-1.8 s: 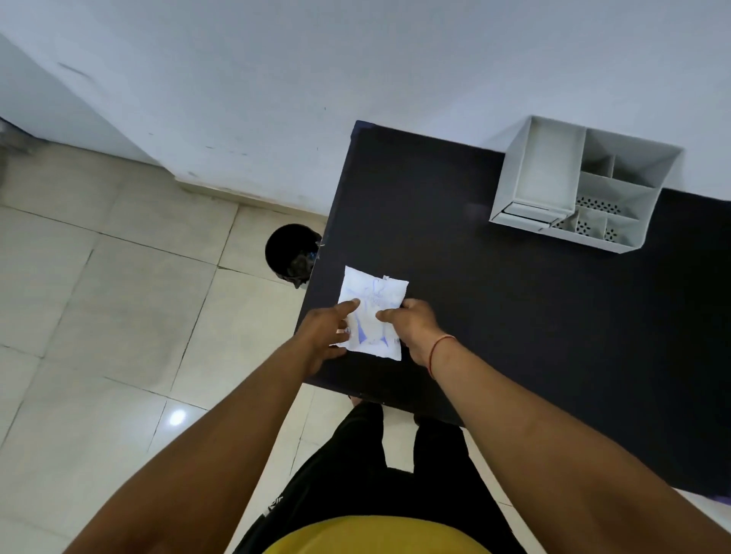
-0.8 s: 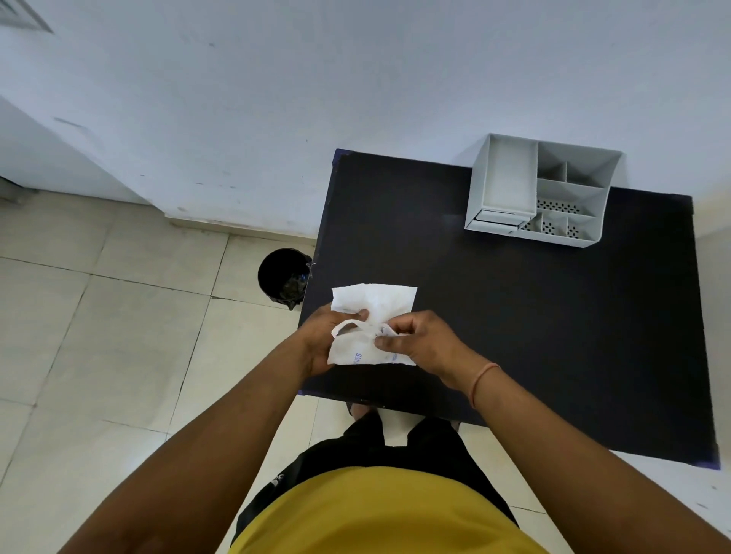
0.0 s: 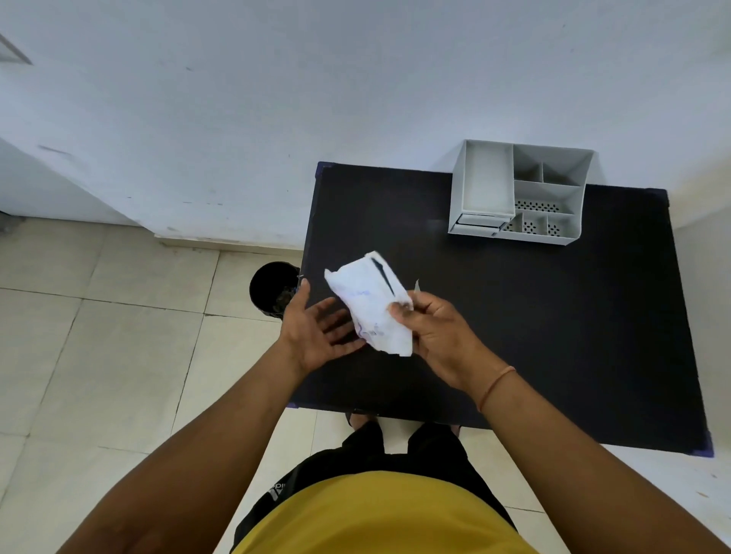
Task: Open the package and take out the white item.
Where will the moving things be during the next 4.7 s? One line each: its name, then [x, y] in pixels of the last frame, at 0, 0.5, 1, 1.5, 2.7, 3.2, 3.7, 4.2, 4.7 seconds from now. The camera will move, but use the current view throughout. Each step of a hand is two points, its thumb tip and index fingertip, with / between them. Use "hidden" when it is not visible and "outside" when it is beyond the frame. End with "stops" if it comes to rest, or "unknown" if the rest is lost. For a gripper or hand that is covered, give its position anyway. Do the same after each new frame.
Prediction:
white wrapper with blue print: [371, 303] [408, 302] [405, 293] [411, 297] [395, 336] [386, 339] [392, 331] [386, 330] [377, 335]
left hand: [316, 282]/[344, 302] [404, 307]/[398, 311] [406, 296]/[404, 301] [404, 300]/[399, 296] [361, 315]/[363, 323] [361, 309]/[364, 323] [364, 311]/[363, 316] [344, 326]/[345, 320] [332, 343]/[341, 303]
right hand: [393, 310]/[384, 302] [418, 322]/[419, 318] [421, 307]/[420, 296] [454, 313]/[462, 291] [431, 303]/[382, 315] unknown

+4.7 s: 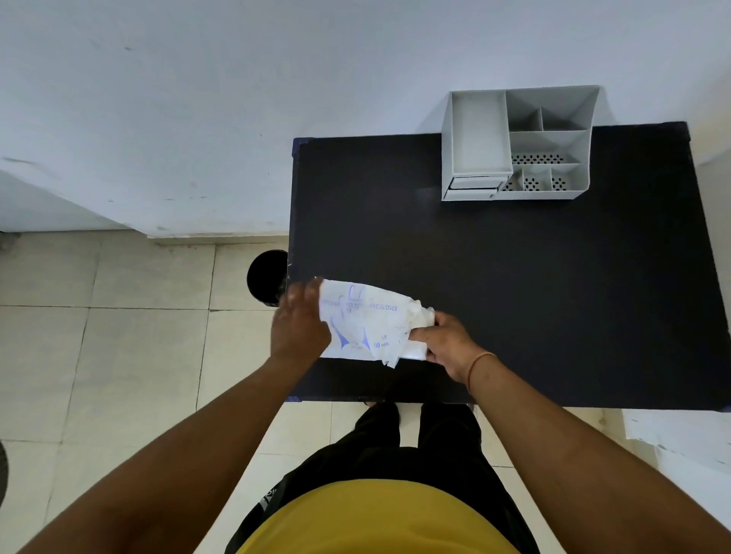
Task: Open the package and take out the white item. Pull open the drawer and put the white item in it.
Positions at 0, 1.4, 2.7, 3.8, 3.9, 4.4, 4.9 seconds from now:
white wrapper with blue print: [368, 323] [370, 301] stops
white cotton pad bundle: [423, 320] [469, 278] [540, 271] [444, 239] [436, 230] [417, 212] [418, 206]
left hand: [327, 333]/[332, 290] [436, 259]/[454, 271] [516, 252]/[507, 253] [433, 217]/[443, 224] [425, 210]/[435, 216] [404, 193]/[418, 200] [407, 182]/[418, 193]
right hand: [406, 335]/[410, 322] [469, 291]/[468, 276] [577, 235]/[549, 237] [490, 189]/[478, 194] [484, 185]/[471, 190] [476, 192]/[470, 192] [484, 187]/[476, 192]

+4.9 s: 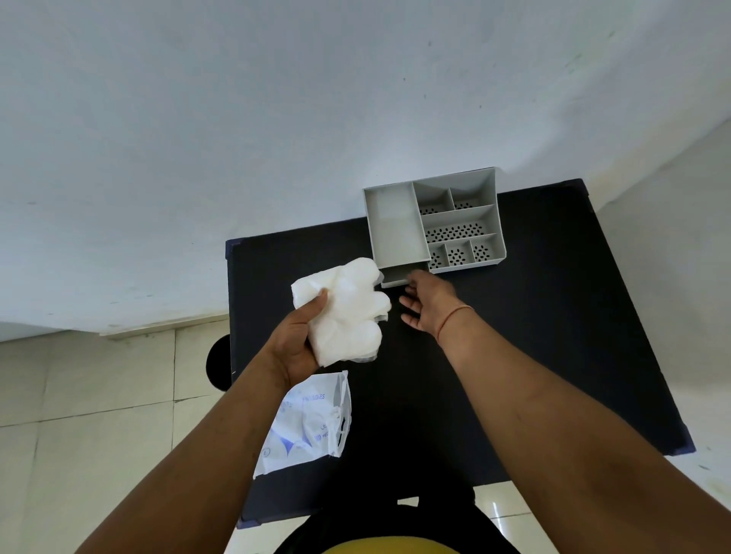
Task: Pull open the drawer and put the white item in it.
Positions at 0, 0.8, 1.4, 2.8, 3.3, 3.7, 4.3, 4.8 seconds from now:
white cotton pad bundle: [343, 312] [389, 331] [407, 309] [402, 284] [404, 289] [406, 285] [406, 292] [406, 291]
small grey organizer drawer: [402, 276] [420, 291] stops
left hand: [326, 295]/[342, 296] [365, 311]/[388, 311] [390, 320]/[388, 302] [396, 317]/[400, 299] [399, 325]/[390, 302] [387, 326]/[388, 320] [407, 324]/[396, 276] [408, 324]/[398, 275]
right hand: [406, 279]/[400, 282] [429, 311]/[408, 324] [431, 304]/[422, 291] [410, 307]/[404, 291] [420, 307]/[416, 287] [428, 331]/[423, 304] [416, 316]/[414, 271] [415, 323]/[410, 275]

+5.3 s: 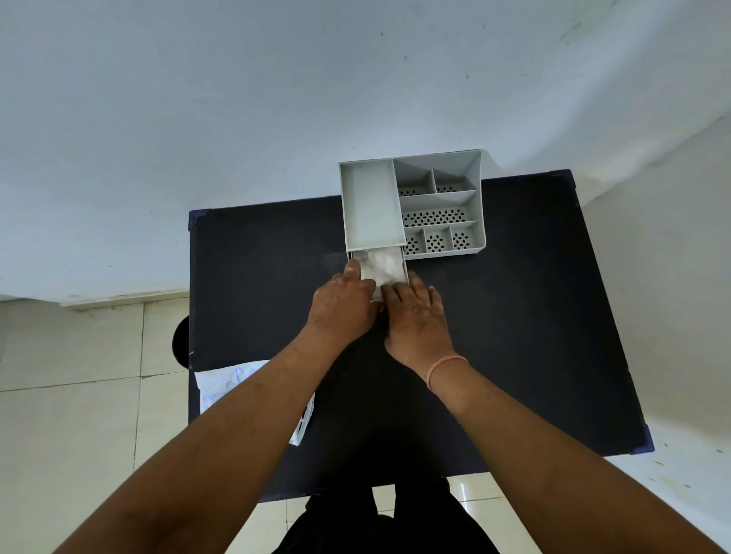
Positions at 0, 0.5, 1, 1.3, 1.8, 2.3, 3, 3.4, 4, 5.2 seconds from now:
white cotton pad bundle: [380, 268] [371, 273] [374, 288] [374, 284] [374, 285] [373, 272] [376, 269] [379, 278] [378, 276] [377, 255]
small grey organizer drawer: [379, 275] [374, 283] [378, 290] [378, 290] [378, 290] [378, 290] [378, 290] [378, 290] [381, 285] [379, 260]
left hand: [376, 303]/[368, 292] [378, 319]/[371, 321] [383, 308]/[368, 275] [382, 309]/[371, 257] [374, 297]/[366, 250] [366, 301]/[359, 272] [381, 328]/[370, 287] [374, 322]/[364, 323] [367, 316]/[365, 315] [355, 265]/[346, 261]
right hand: [390, 328]/[387, 292] [385, 308]/[377, 274] [383, 274]/[373, 266] [378, 308]/[373, 257] [377, 291]/[370, 260] [378, 306]/[382, 263] [392, 326]/[377, 285] [405, 321]/[401, 317] [404, 309]/[398, 306] [409, 267]/[408, 264]

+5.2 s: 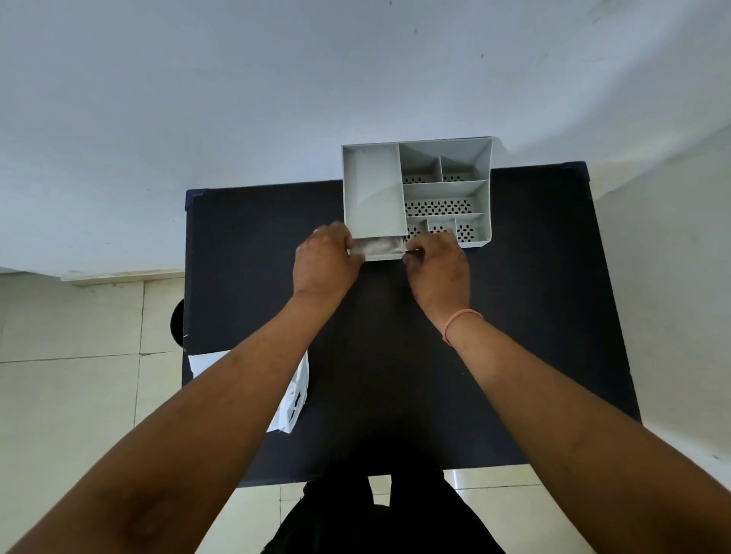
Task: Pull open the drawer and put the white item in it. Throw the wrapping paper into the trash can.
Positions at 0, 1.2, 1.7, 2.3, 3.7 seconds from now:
white wrapper with blue print: [290, 397] [290, 397] [262, 383] [229, 354] outside
left hand: [354, 254]/[345, 249] [236, 323]/[237, 321] [237, 393]/[221, 388] [217, 375]/[205, 351] outside
right hand: [410, 258]/[409, 255] [314, 295]/[309, 296] [266, 370]/[276, 336] [196, 353]/[196, 359] outside

